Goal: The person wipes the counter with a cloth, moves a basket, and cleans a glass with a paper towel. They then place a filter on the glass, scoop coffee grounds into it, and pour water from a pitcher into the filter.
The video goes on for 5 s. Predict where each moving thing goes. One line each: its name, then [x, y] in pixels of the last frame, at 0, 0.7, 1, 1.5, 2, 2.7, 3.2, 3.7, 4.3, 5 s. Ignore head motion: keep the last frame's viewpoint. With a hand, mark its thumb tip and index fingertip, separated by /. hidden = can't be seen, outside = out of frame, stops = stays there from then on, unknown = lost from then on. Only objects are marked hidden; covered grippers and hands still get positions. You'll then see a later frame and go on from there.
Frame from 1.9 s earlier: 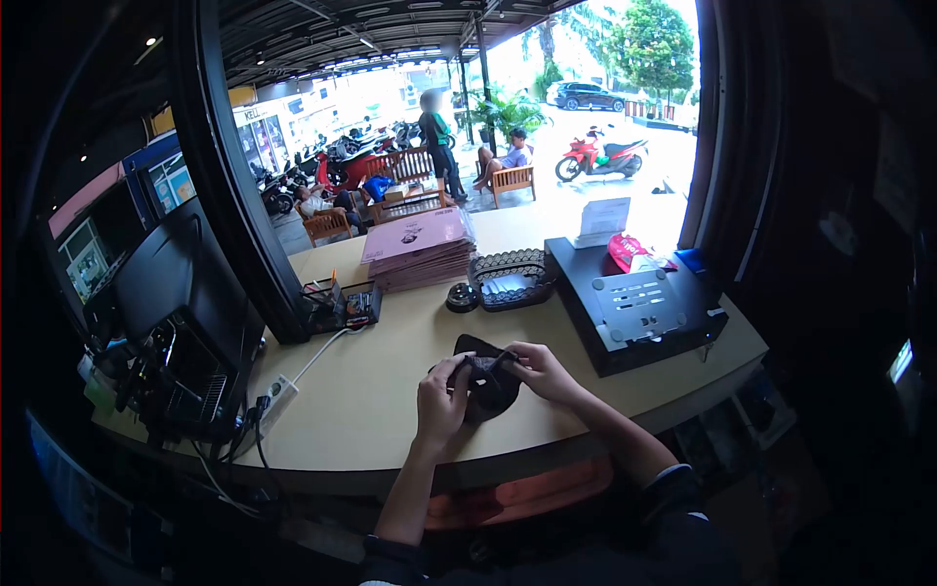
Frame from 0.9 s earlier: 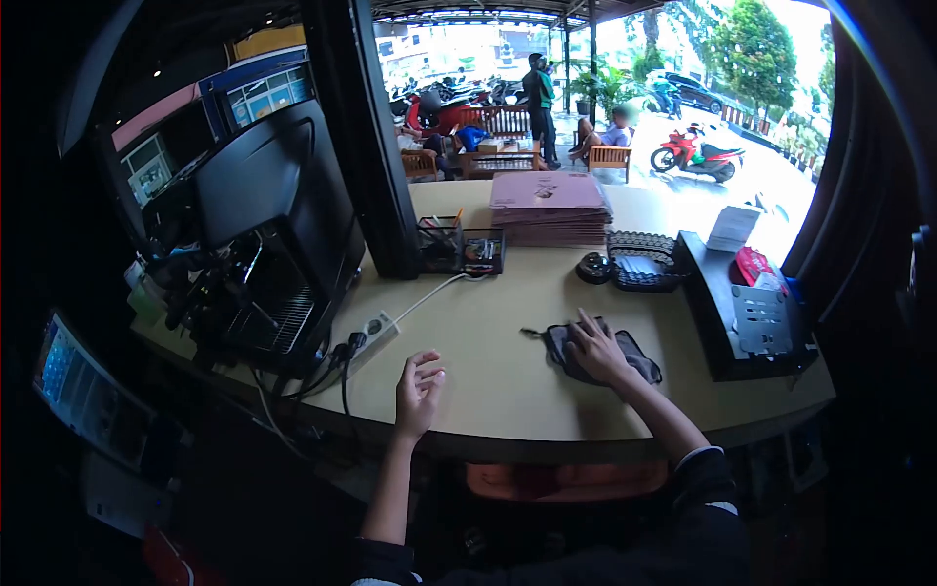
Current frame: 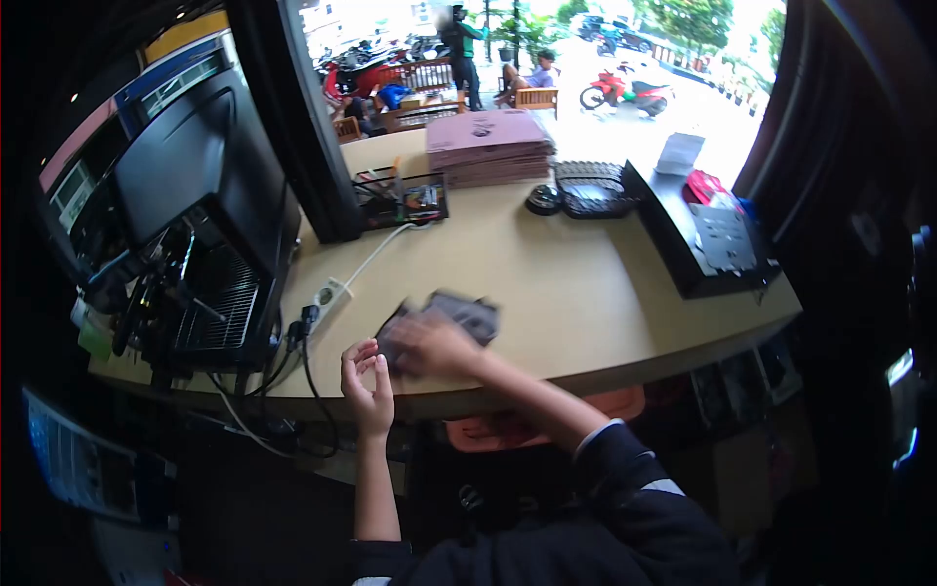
dark grey cloth: [438, 328] [548, 347] [472, 391] [386, 481] outside [168, 576] [126, 504] [98, 446] [73, 357] [101, 355]
left hand: [378, 354]/[370, 339] [455, 397]/[433, 380] [425, 439]/[400, 424] [370, 479]/[356, 461] outside/[236, 579] [157, 580]/[160, 582] [111, 497]/[115, 498] [90, 438]/[92, 438] [70, 360]/[70, 356] [105, 359]/[103, 349]
right hand: [406, 358]/[394, 330] [500, 355]/[506, 320] [429, 411]/[417, 389] [382, 433]/[360, 428] [240, 557]/[237, 559] [163, 551]/[161, 547] [125, 484]/[126, 482] [100, 425]/[101, 424] [76, 353]/[76, 351] [105, 360]/[100, 348]

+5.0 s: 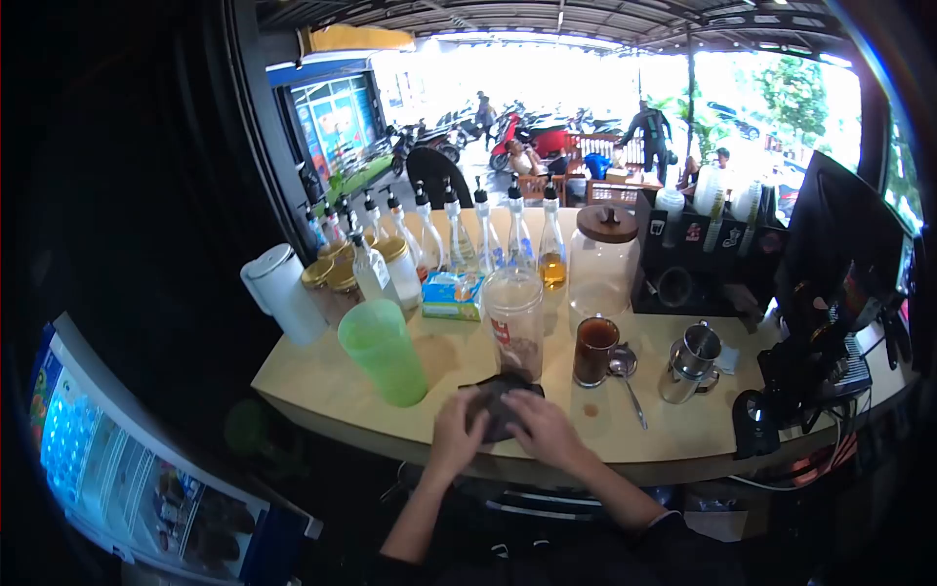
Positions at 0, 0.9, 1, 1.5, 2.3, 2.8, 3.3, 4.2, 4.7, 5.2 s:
glass mug of coffee: [593, 352] [593, 352] [593, 352] [593, 352] [595, 350] [597, 351] [612, 359] [681, 459] [794, 545] hidden
left hand: [486, 412]/[476, 388] [549, 396]/[545, 369] [573, 389]/[567, 356] [568, 380]/[561, 350] [568, 379]/[561, 353] unknown
right hand: [514, 418]/[512, 387] [558, 409]/[568, 407] [582, 399]/[595, 396] [604, 381]/[633, 345] [581, 356]/[605, 329] [584, 355]/[607, 326] [599, 367]/[625, 335] [663, 473]/[703, 431] [778, 558]/[813, 523] unknown

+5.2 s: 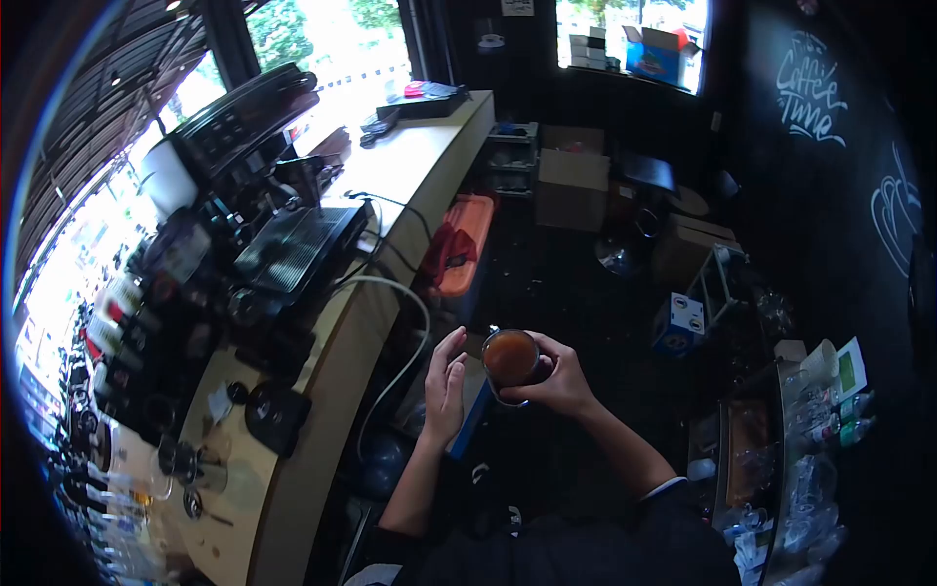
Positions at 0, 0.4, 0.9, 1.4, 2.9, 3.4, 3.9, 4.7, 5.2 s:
glass mug of coffee: [511, 365] [540, 256] [516, 170] [473, 128] [383, 154] stops
left hand: [458, 357]/[457, 327] [500, 247]/[502, 231] [487, 181]/[486, 173] [449, 147]/[440, 150] [398, 162]/[384, 164] [402, 169]/[388, 167] [422, 166]/[410, 162] [577, 383]/[579, 398] [651, 409]/[648, 418]
right hand: [505, 390]/[511, 334] [537, 272]/[539, 236] [516, 180]/[512, 158] [478, 132]/[463, 118] [388, 150]/[373, 146] [390, 151]/[373, 146] [426, 154]/[416, 144] [545, 283]/[549, 283] [554, 352]/[553, 349]

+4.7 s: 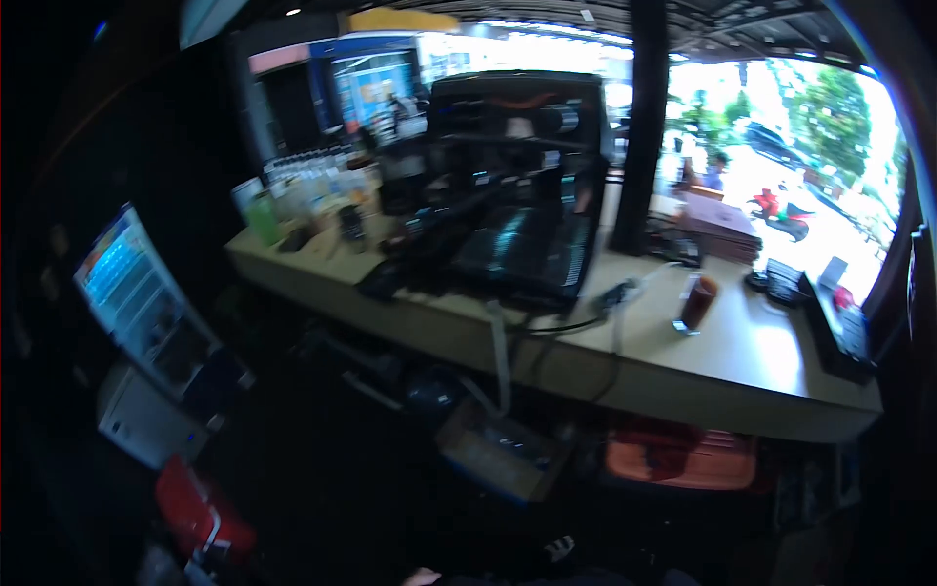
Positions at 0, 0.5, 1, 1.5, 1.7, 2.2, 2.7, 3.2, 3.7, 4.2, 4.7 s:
left hand: [440, 565]/[430, 564] outside [332, 547]/[334, 552] [295, 489]/[298, 493] [268, 426]/[270, 427] [277, 258]/[275, 250] [304, 244]/[304, 234] [298, 243]/[302, 234] [286, 253]/[285, 257] [320, 407]/[331, 407] [341, 463]/[342, 457]
right hand: [588, 561]/[591, 566] [481, 552]/[488, 554] [426, 482]/[434, 485] [361, 425]/[365, 427] [313, 371]/[317, 373] [306, 250]/[308, 244] [322, 253]/[335, 244] [322, 247]/[328, 239] [303, 312]/[304, 316] [285, 511]/[287, 519] [253, 500]/[250, 495]

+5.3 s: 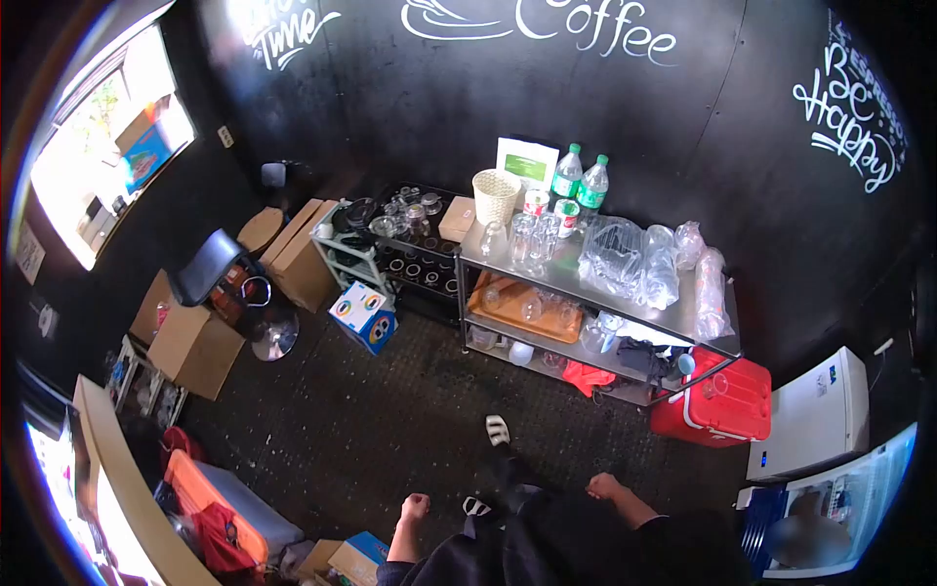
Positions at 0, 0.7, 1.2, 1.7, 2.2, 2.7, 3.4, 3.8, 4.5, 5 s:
empty clear glass mug: [523, 243] [523, 243] [523, 243] [546, 249] [552, 255] [668, 434] outside outside hidden hidden
left hand: [427, 494]/[428, 496] [500, 246]/[497, 223] [492, 219]/[492, 201] [450, 227]/[450, 221] [549, 255]/[556, 231] [671, 423]/[698, 413] outside unknown
right hand: [584, 485]/[590, 490] [520, 222]/[526, 201] [524, 242]/[515, 216] [549, 225]/[563, 229] [555, 258]/[565, 255] [637, 445]/[681, 439] outside unknown

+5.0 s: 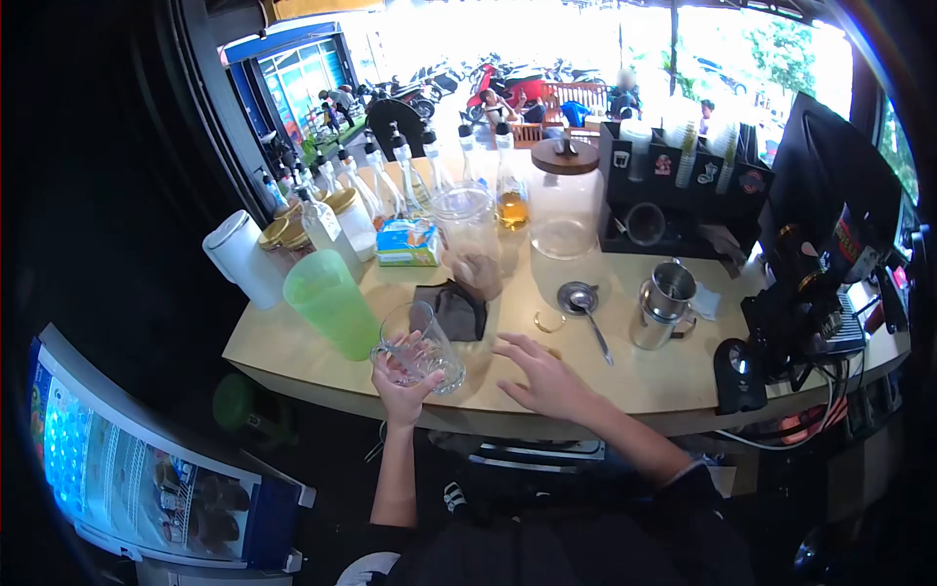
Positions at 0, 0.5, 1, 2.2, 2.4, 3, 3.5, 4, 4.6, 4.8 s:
dark grey cloth: [452, 311] [451, 314] [534, 311] [544, 312] [550, 315] [562, 322] [583, 334] stops
empty clear glass mug: [422, 349] [383, 370] [431, 332] [477, 311] [474, 312] [476, 314] [501, 316] [526, 310] stops
white paper towel: [706, 302] [706, 302] [706, 302] [706, 302] [706, 302] [706, 302] [706, 302] [701, 298] [734, 275] [593, 265]
left hand: [442, 370]/[399, 330] [402, 387]/[360, 354] [450, 348]/[407, 314] [491, 331]/[460, 297] [491, 332]/[461, 301] [495, 335]/[467, 305] [513, 339]/[491, 304] [535, 336]/[502, 287] [530, 333]/[483, 284] [531, 335]/[489, 287]
right hand: [504, 382]/[498, 345] [429, 348]/[419, 321] [548, 266]/[541, 259] [538, 329]/[533, 312] [547, 326]/[538, 309] [541, 349]/[536, 323] [565, 361]/[563, 334] [702, 298]/[707, 285] [744, 276]/[745, 264] [612, 281]/[599, 256]

